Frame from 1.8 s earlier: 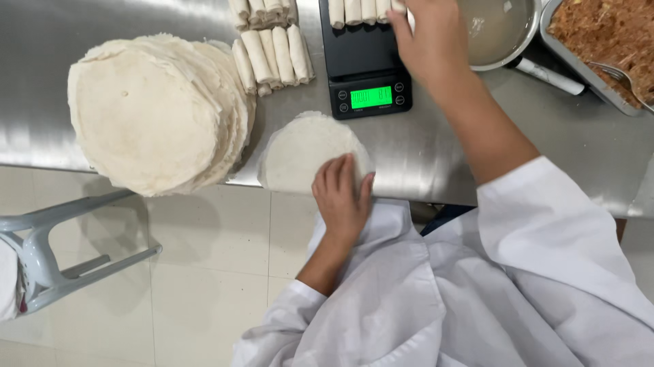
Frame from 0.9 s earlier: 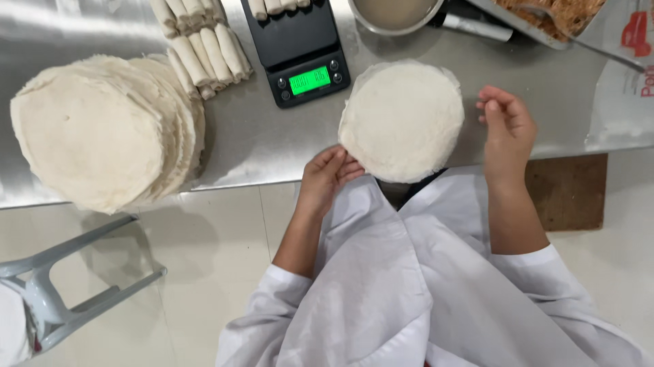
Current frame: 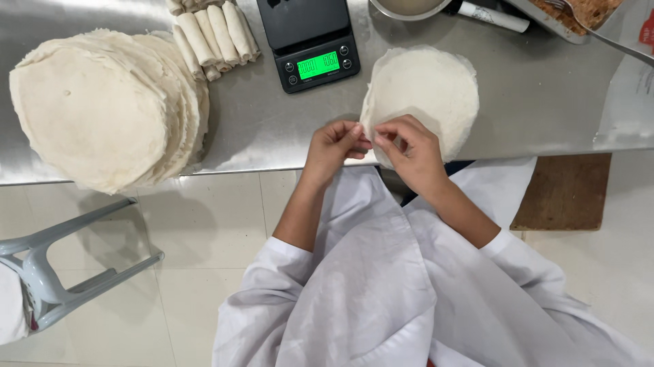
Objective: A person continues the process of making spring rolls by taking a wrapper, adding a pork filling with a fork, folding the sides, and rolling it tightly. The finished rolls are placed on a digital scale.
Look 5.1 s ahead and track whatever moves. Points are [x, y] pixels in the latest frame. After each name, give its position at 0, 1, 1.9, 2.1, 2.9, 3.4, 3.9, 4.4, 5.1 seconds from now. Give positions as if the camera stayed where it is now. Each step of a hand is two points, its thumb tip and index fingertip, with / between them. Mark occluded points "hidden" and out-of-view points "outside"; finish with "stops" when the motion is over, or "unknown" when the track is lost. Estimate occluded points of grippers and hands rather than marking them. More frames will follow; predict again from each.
thin round wrapper stack, peeled down to one sheet: [422, 104] [436, 116] [424, 120] [408, 138] [418, 138] [418, 138] [407, 146] [403, 151] [266, 125]
left hand: [362, 132]/[365, 133] [371, 149]/[384, 133] [379, 140]/[389, 112] [367, 140]/[384, 113] [374, 136]/[382, 123] [383, 144]/[404, 121] [380, 132]/[394, 110] [382, 124]/[387, 113] [329, 138]/[300, 94]
right hand: [377, 142]/[377, 134] [402, 138]/[404, 132] [400, 137]/[393, 137] [414, 129]/[414, 132] [394, 143]/[399, 125] [412, 132]/[412, 124] [417, 124]/[406, 116] [424, 116]/[418, 113] [450, 146]/[440, 142]

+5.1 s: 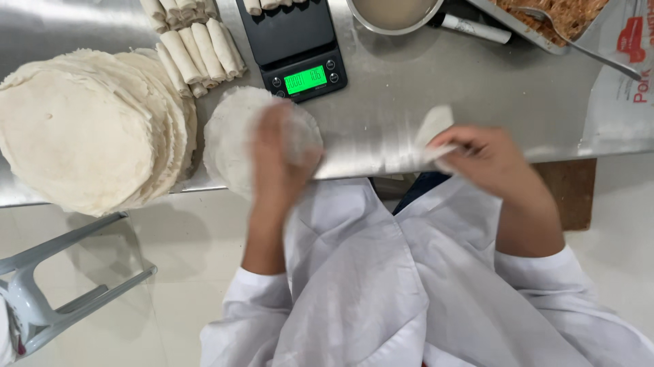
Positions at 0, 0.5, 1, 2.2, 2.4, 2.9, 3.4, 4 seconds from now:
spring roll wrapper / spring roll: [437, 138] [405, 130] [413, 127] [400, 118] [398, 125] [398, 125] [399, 112] [398, 115]
metal fork: [574, 45] [574, 45] [574, 45] [577, 39] [598, 59] [452, 150] [502, 114] [598, 45]
left hand: [319, 153]/[288, 112] [358, 114]/[351, 100] [368, 98]/[375, 86] [437, 145]/[444, 130] [415, 197]/[416, 204] [404, 174]/[411, 169] [410, 151]/[419, 159] [405, 160]/[397, 157]
right hand: [439, 160]/[429, 156] [446, 108]/[450, 84] [456, 103]/[454, 86] [589, 53]/[583, 46] [578, 67]/[585, 61] [455, 159]/[452, 159] unknown

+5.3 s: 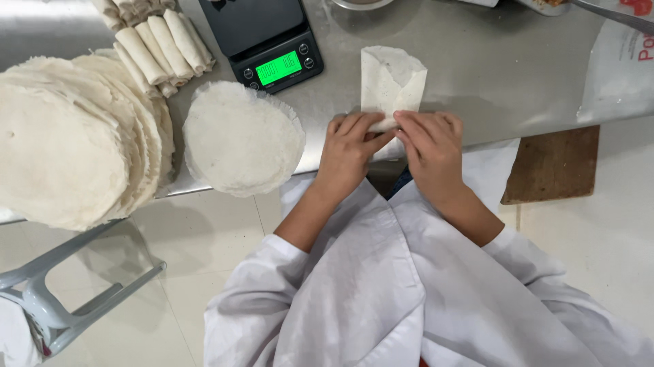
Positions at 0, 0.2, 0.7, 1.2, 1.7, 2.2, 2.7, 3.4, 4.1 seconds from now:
spring roll wrapper / spring roll: [392, 92] [399, 89] [385, 91] [383, 83] [384, 94] [383, 102] [383, 101] [381, 101] [379, 95]
left hand: [376, 137]/[397, 134] [374, 138]/[402, 125] [371, 145]/[378, 144] [369, 113]/[372, 113] [369, 125]/[380, 121] [382, 149]/[389, 125] [382, 133]/[388, 117] [379, 130]/[388, 110] [368, 112]/[366, 108]
right hand: [399, 135]/[395, 120] [423, 131]/[415, 119] [397, 133]/[392, 121] [397, 104]/[395, 107] [393, 125]/[388, 114] [406, 73]/[400, 70] [455, 19]/outside [414, 97]/[373, 96] [391, 109]/[388, 104]

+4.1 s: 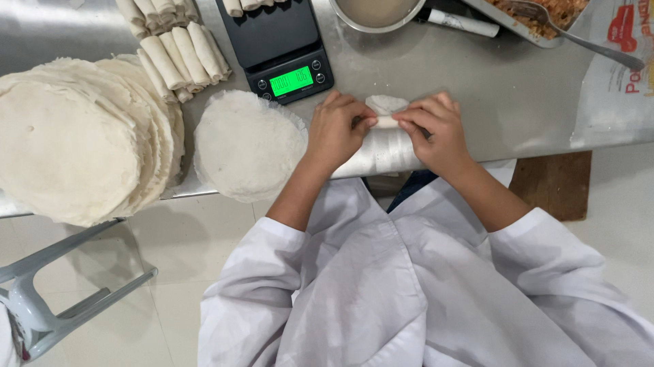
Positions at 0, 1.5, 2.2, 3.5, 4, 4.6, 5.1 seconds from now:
thin round wrapper stack, peeled down to one sheet: [250, 145] [250, 145] [252, 140] [411, 121] stops
spring roll wrapper / spring roll: [386, 114] [234, 5] hidden hidden hidden hidden hidden
left hand: [376, 129]/[374, 125] outside/[228, 13] [302, 159]/[300, 157] [380, 158]/[375, 144] [379, 158]/[374, 147] [374, 160]/[372, 153] [366, 163]/[365, 160]
right hand: [397, 127]/[395, 123] [403, 126]/[398, 111] [388, 146]/[377, 134] [390, 143]/[385, 142] [391, 150]/[383, 150] [379, 160]/[373, 161] [381, 153]/[378, 150]

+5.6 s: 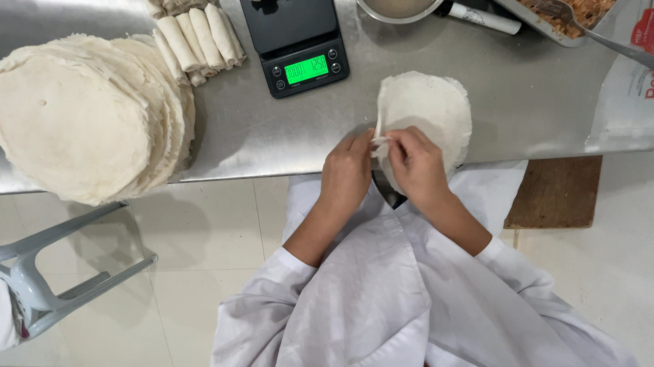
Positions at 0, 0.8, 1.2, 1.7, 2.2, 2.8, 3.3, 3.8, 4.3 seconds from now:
thin round wrapper stack, peeled down to one sheet: [425, 122] [440, 107] [424, 101] [417, 103] [415, 105] [419, 109] [432, 108] [424, 115] [407, 132]
left hand: [370, 149]/[370, 133] [433, 156]/[431, 125] [395, 170]/[392, 166] [394, 171]/[397, 173] [378, 156]/[379, 144] [374, 146]/[377, 139] [374, 150]/[372, 138] [371, 151]/[385, 129] [359, 148]/[372, 122]
right hand: [396, 144]/[390, 140] [457, 144]/[470, 137] [411, 190]/[401, 188] [395, 158]/[390, 158] [401, 141]/[401, 132] [395, 143]/[396, 141] [403, 134]/[396, 128] [413, 135]/[410, 131] [412, 138]/[405, 127]

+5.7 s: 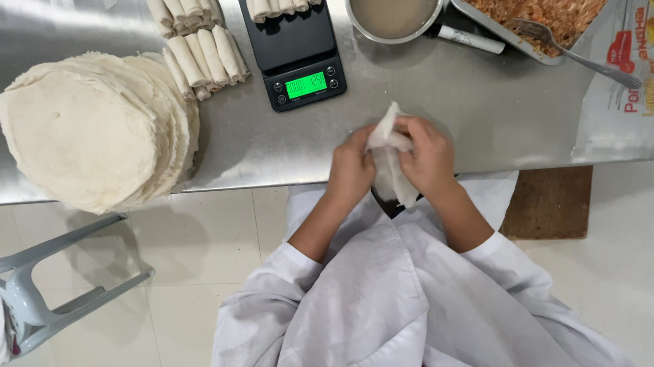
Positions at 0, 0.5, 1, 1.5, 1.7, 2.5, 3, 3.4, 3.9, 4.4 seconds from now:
thin round wrapper stack, peeled down to one sheet: [390, 153] [395, 149] [324, 151] [268, 145] [261, 143] stops
thin round spring roll wrapper: hidden hidden [452, 122] [519, 105] [466, 77] [397, 125] stops
metal fork: [572, 55] [572, 55] [572, 55] [572, 55] [572, 55] [570, 50] [582, 29] [578, 51] [430, 155] [438, 159]
left hand: [367, 154]/[377, 127] [368, 154]/[373, 127] [279, 145]/[284, 155] [230, 137]/[216, 138] [320, 135]/[318, 127] [423, 143]/[416, 117] [443, 145]/[437, 105] [422, 174]/[425, 174] [394, 174]/[411, 192] [408, 177]/[415, 174]
right hand: [409, 144]/[396, 127] [407, 143]/[390, 130] [495, 109]/[491, 120] [556, 83]/[552, 101] [427, 115]/[435, 106] [571, 52]/[604, 40] [621, 37]/[584, 33] [574, 64]/[577, 58] [442, 162]/[437, 166] [451, 161]/[448, 163]

